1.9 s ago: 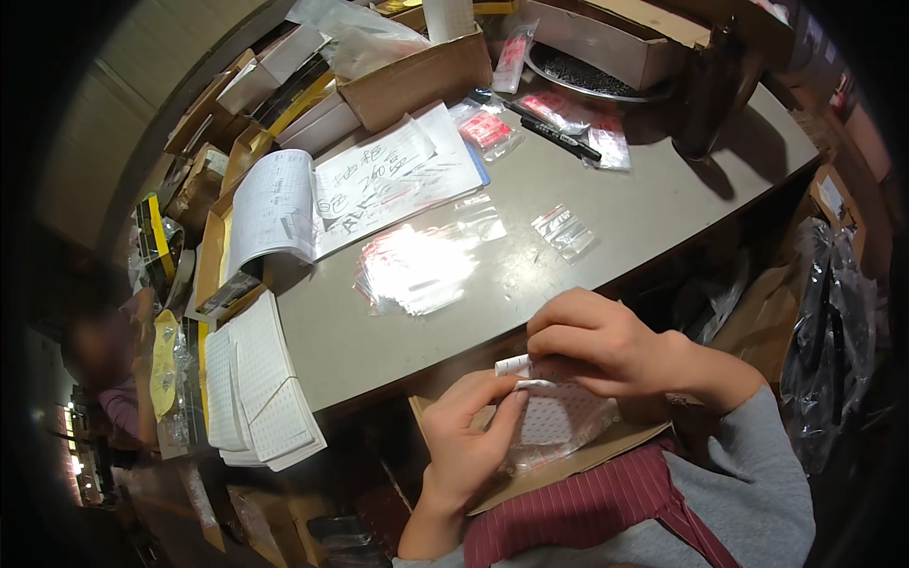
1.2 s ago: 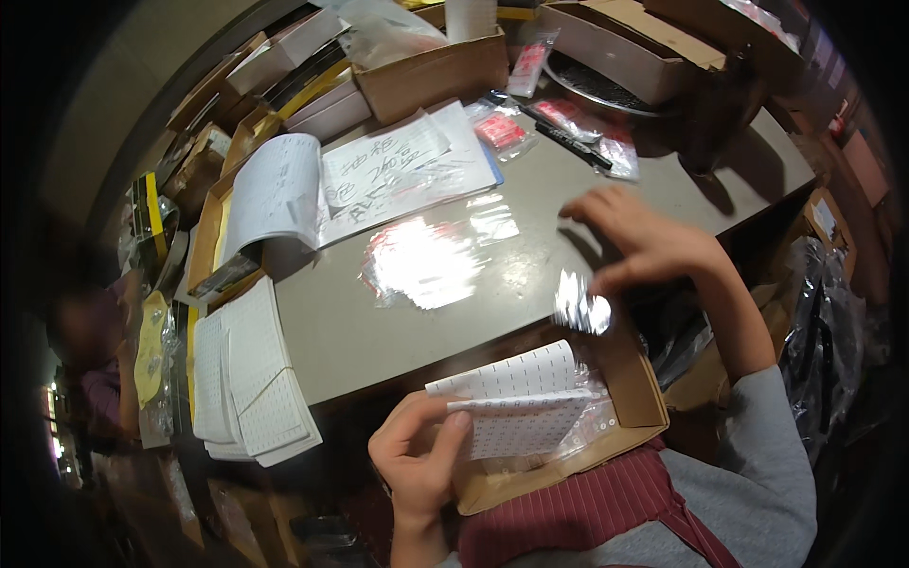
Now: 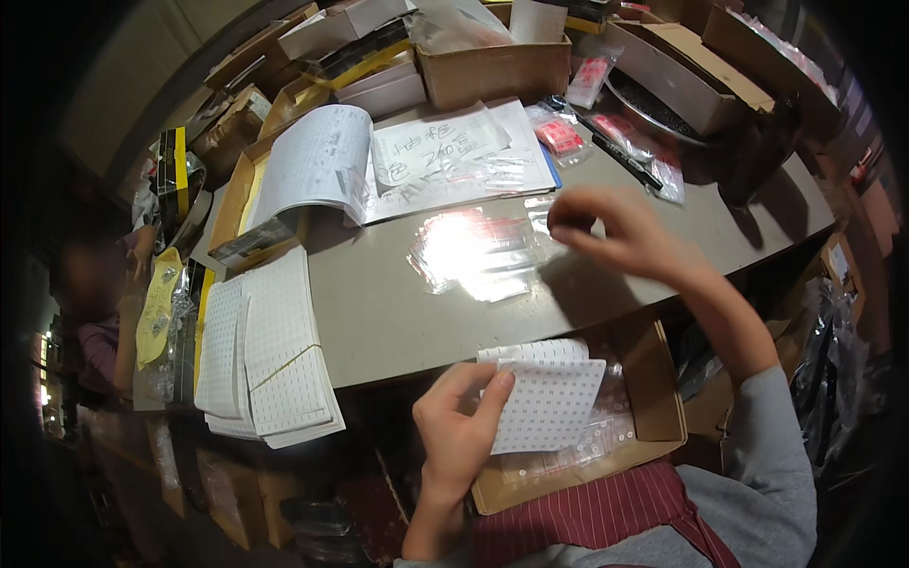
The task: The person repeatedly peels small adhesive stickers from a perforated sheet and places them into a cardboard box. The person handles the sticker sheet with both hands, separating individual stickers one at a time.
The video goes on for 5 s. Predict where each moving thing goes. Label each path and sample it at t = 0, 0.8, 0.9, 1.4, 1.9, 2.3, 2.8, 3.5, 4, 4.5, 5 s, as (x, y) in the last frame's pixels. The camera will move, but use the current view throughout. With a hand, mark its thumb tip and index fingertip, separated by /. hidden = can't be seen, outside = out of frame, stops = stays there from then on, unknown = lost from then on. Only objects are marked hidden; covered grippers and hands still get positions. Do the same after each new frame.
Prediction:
white sticker sheet: (547, 395) (554, 396) (554, 397) (558, 383) (561, 387) (571, 385) (566, 397) (579, 402) (570, 398) (561, 392) (570, 390)
small clear zip bag: (541, 217) (541, 217) (541, 217) (541, 217) (541, 217) (603, 240) hidden hidden hidden hidden hidden
small clear zip bag: hidden hidden hidden hidden hidden hidden hidden (560, 245) (560, 245) (541, 241) (554, 246)
left hand: (502, 377)/(497, 377) (508, 381)/(506, 379) (509, 382)/(504, 381) (528, 385)/(523, 376) (530, 380)/(524, 377) (526, 379)/(520, 377) (516, 388)/(513, 385) (538, 398)/(532, 388) (528, 391)/(523, 384) (522, 384)/(515, 381) (529, 379)/(523, 376)
right hand: (562, 250)/(558, 236) (519, 242)/(524, 227) (519, 244)/(526, 228) (581, 341)/(566, 323) (605, 301)/(599, 289) (619, 243)/(627, 229) (578, 241)/(577, 227) (612, 363)/(602, 339) (599, 361)/(595, 351) (561, 241)/(565, 228) (594, 233)/(591, 219)

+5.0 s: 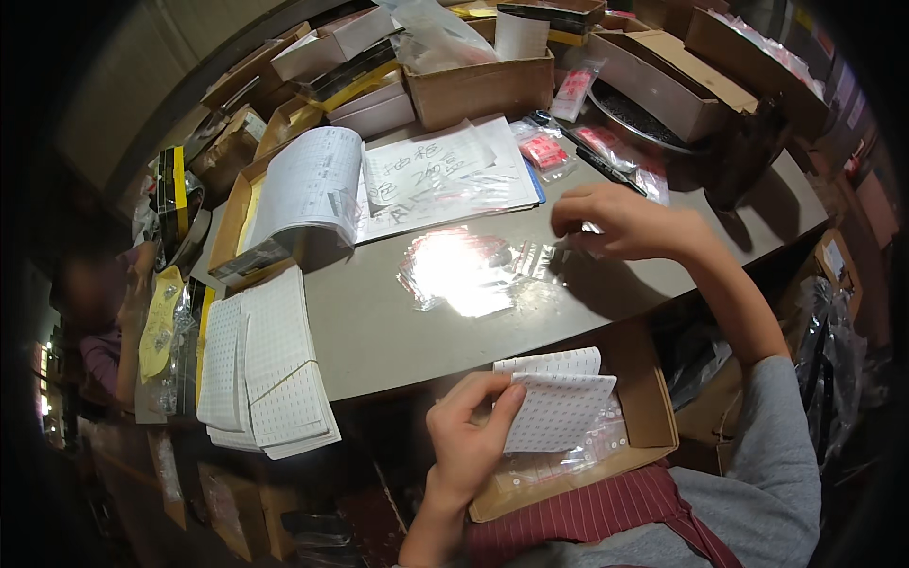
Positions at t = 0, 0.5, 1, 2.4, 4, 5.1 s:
white sticker sheet: (557, 400) (559, 395) (551, 403) (534, 408) (539, 410) (539, 416)
small clear zip bag: (540, 260) (536, 254) (582, 325) stops
left hand: (516, 390)/(510, 388) (520, 387)/(516, 380) (521, 382)/(512, 383) (491, 394)/(490, 395) (489, 401)/(489, 402) (486, 414)/(485, 415)
right hand: (579, 246)/(575, 232) (556, 242)/(548, 227) (581, 376)/(572, 356) (501, 223)/(492, 217) (496, 192)/(451, 159) (563, 261)/(544, 234)

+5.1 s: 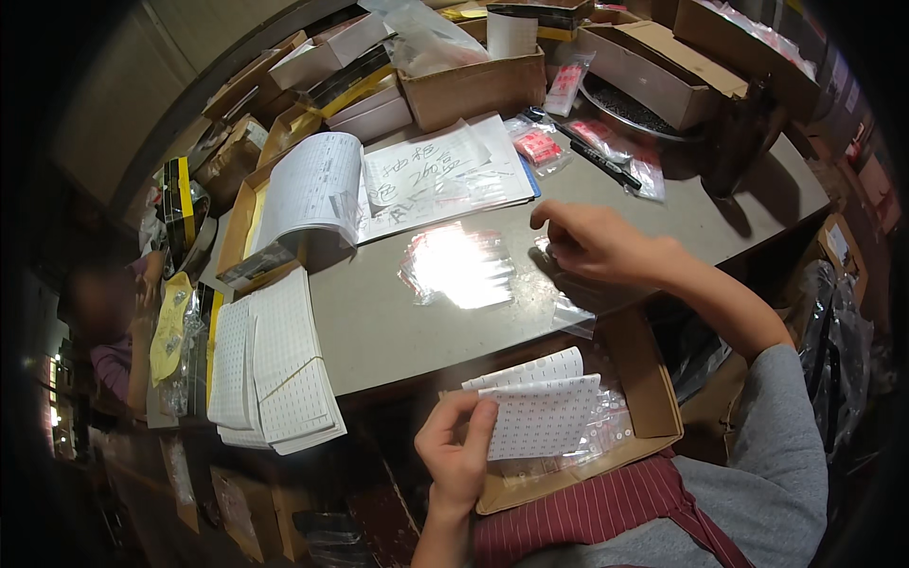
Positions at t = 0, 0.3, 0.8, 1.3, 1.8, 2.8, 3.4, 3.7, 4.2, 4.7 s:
white sticker sheet: (540, 406) (539, 408) (531, 410) (545, 408) (544, 411) (548, 404) (554, 401) (552, 401) (543, 418) (517, 400)
small clear zip bag: (545, 251) (543, 251) (579, 240) hidden hidden hidden hidden hidden hidden hidden
small clear zip bag: hidden hidden hidden hidden hidden hidden (513, 249) (517, 241) (567, 272) (567, 272)
left hand: (487, 404)/(487, 406) (487, 405)/(487, 406) (478, 410)/(478, 411) (494, 412)/(488, 409) (505, 407)/(500, 405) (500, 400)/(499, 401) (504, 395)/(506, 397) (504, 396)/(504, 396) (506, 385)/(498, 390) (486, 388)/(482, 392)
right hand: (559, 253)/(540, 227) (562, 261)/(542, 236) (592, 244)/(583, 203) (618, 367)/(610, 345) (586, 370)/(578, 357) (560, 265)/(543, 236) (536, 247)/(529, 229) (542, 241)/(532, 222) (555, 392)/(529, 363) (570, 379)/(554, 357)

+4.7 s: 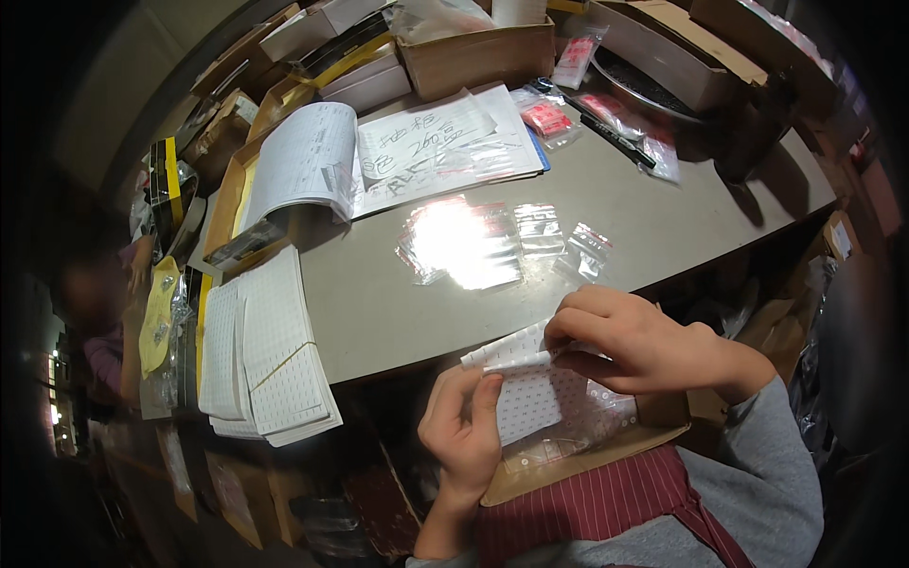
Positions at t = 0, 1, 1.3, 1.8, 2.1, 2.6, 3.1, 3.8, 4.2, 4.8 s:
white sticker sheet: (525, 389) (538, 382) (546, 381) (519, 393) (529, 392) (536, 398) (523, 385) (531, 361) (518, 360) (521, 353)
small clear zip bag: (585, 251) (585, 251) (578, 264) (566, 283) hidden hidden hidden hidden hidden hidden
small clear zip bag: (538, 230) (538, 230) (538, 230) (544, 261) hidden hidden hidden hidden hidden hidden
small clear zip bag: hidden hidden hidden hidden hidden hidden (517, 213) (563, 209) stops
left hand: (492, 376)/(487, 379) (491, 373)/(488, 375) (493, 373)/(492, 377) (449, 396)/(454, 399) (461, 397)/(463, 402) (480, 387)/(479, 381) (469, 376)/(467, 371) (478, 356)/(474, 356) (470, 353)/(466, 357) (465, 347)/(463, 353)
right hand: (581, 367)/(566, 344) (568, 224)/(571, 210) (583, 256)/(577, 240) (595, 296)/(566, 267) (611, 341)/(590, 324) (581, 339)/(568, 317) (557, 243)/(549, 228) (581, 212)/(588, 197) (583, 337)/(566, 313) (581, 244)/(578, 233)

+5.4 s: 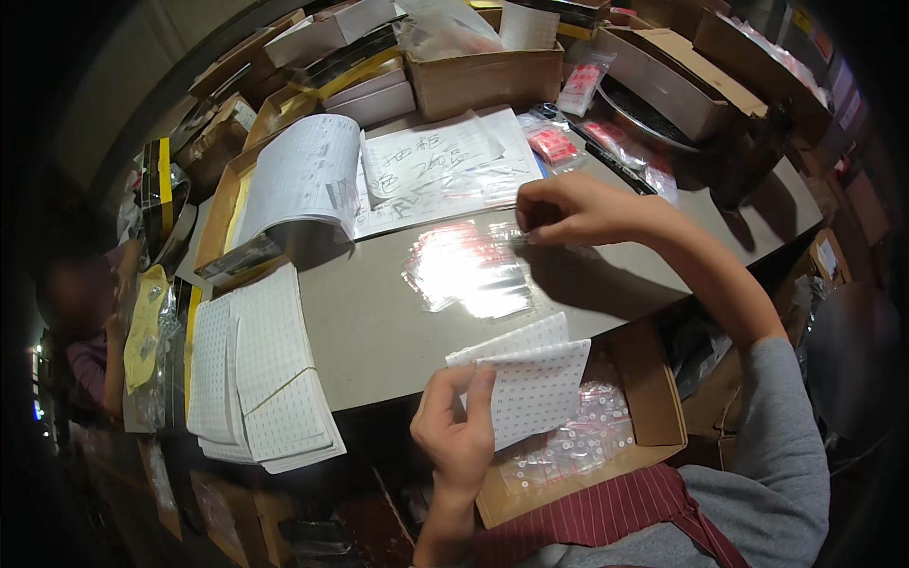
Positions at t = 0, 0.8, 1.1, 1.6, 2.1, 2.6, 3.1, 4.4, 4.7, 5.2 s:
white sticker sheet: (534, 381) (532, 401) (533, 384) (533, 382) (491, 429) (536, 416) (531, 406) (578, 398) (584, 413) (581, 402)
small clear zip bag: (582, 240) (582, 240) (588, 259) (595, 285) (601, 306) hidden hidden hidden hidden hidden
small clear zip bag: (508, 236) (514, 233) (517, 231) (520, 229) (592, 298) hidden hidden hidden hidden hidden
small clear zip bag: hidden hidden hidden hidden hidden hidden hidden (574, 255) (551, 231) (551, 231)
left hand: (484, 372)/(476, 375) (489, 376)/(481, 375) (487, 372)/(481, 371) (489, 376)/(482, 372) (420, 421)/(425, 418) (483, 409)/(480, 413) (476, 393)/(473, 405) (546, 386)/(537, 381) (556, 389)/(550, 387) (544, 382)/(538, 376)
right hand: (538, 240)/(539, 223) (492, 357)/(485, 340) (515, 266)/(512, 258) (548, 235)/(557, 202) (623, 319)/(591, 298) (602, 391)/(573, 343) (602, 376)/(594, 355) (583, 264)/(592, 247) (569, 374)/(545, 345) (536, 197)/(539, 193)

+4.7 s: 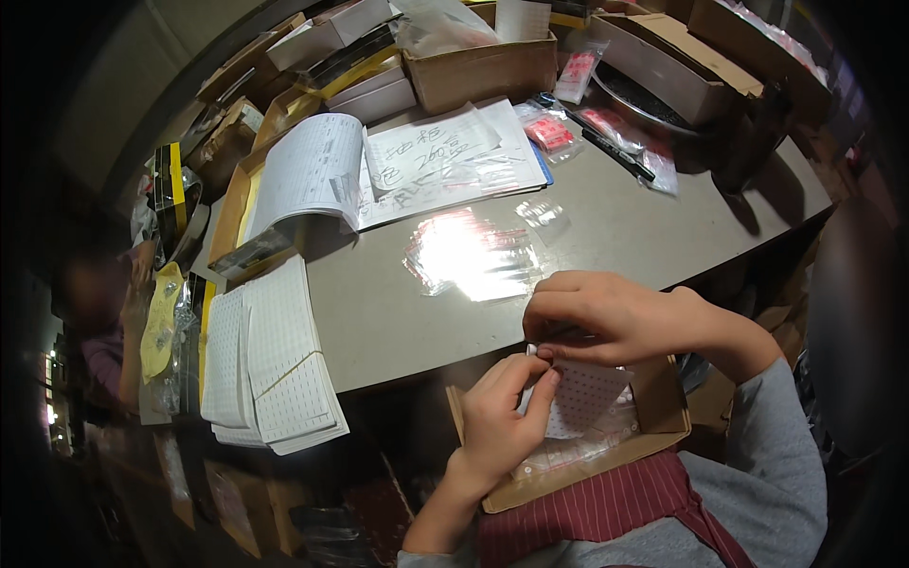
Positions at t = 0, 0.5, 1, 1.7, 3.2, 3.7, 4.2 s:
white sticker sheet: (579, 395) (578, 385) (572, 384) (538, 392) (552, 404) (560, 383) (567, 403)
small clear zip bag: (541, 216) (541, 216) (515, 208) hidden hidden hidden hidden
left hand: (553, 371)/(546, 369) (541, 365)/(537, 359) (534, 367)/(528, 359) (485, 380)/(482, 378) (506, 383)/(501, 376) (534, 397)/(530, 380) (528, 403)/(527, 390)
right hand: (564, 356)/(540, 326) (530, 183)/(535, 179) (532, 215)/(537, 202) (603, 352)/(589, 325) (584, 352)/(578, 355) (588, 368)/(563, 336) (593, 371)/(583, 349)

